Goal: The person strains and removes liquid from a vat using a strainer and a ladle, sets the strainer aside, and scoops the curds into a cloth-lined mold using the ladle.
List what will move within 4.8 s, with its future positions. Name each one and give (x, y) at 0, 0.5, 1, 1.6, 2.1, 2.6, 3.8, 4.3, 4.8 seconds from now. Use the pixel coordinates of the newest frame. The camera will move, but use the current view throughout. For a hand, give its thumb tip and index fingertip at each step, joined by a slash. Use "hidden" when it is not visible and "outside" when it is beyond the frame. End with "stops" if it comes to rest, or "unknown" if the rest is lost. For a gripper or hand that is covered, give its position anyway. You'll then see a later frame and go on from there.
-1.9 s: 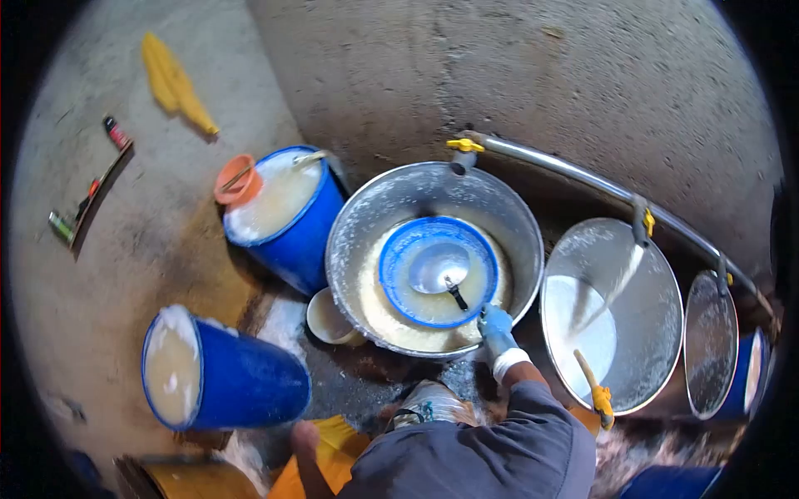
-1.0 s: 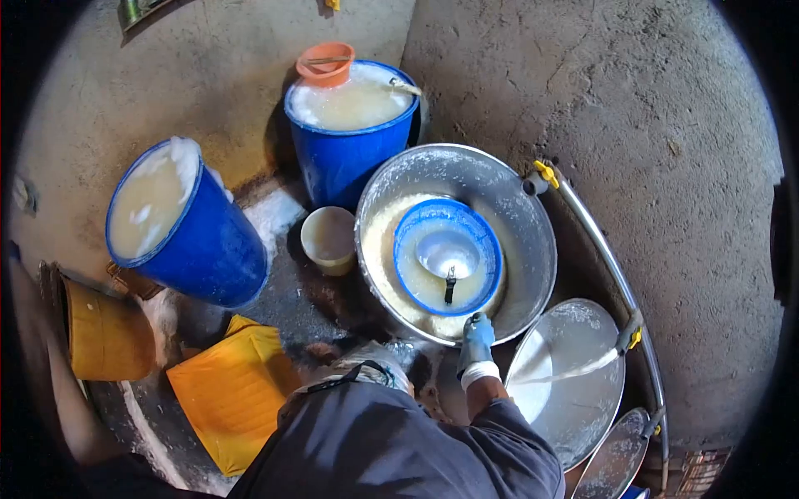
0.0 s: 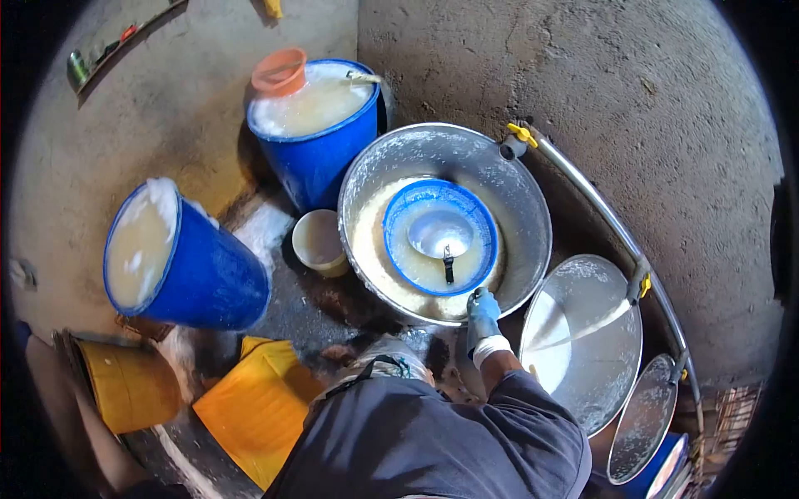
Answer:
left hand: (229, 424)/(218, 392) (240, 411)/(233, 380) (227, 421)/(219, 396) (286, 344)/(288, 348) (304, 392)/(306, 391) (297, 381)/(298, 384) stops

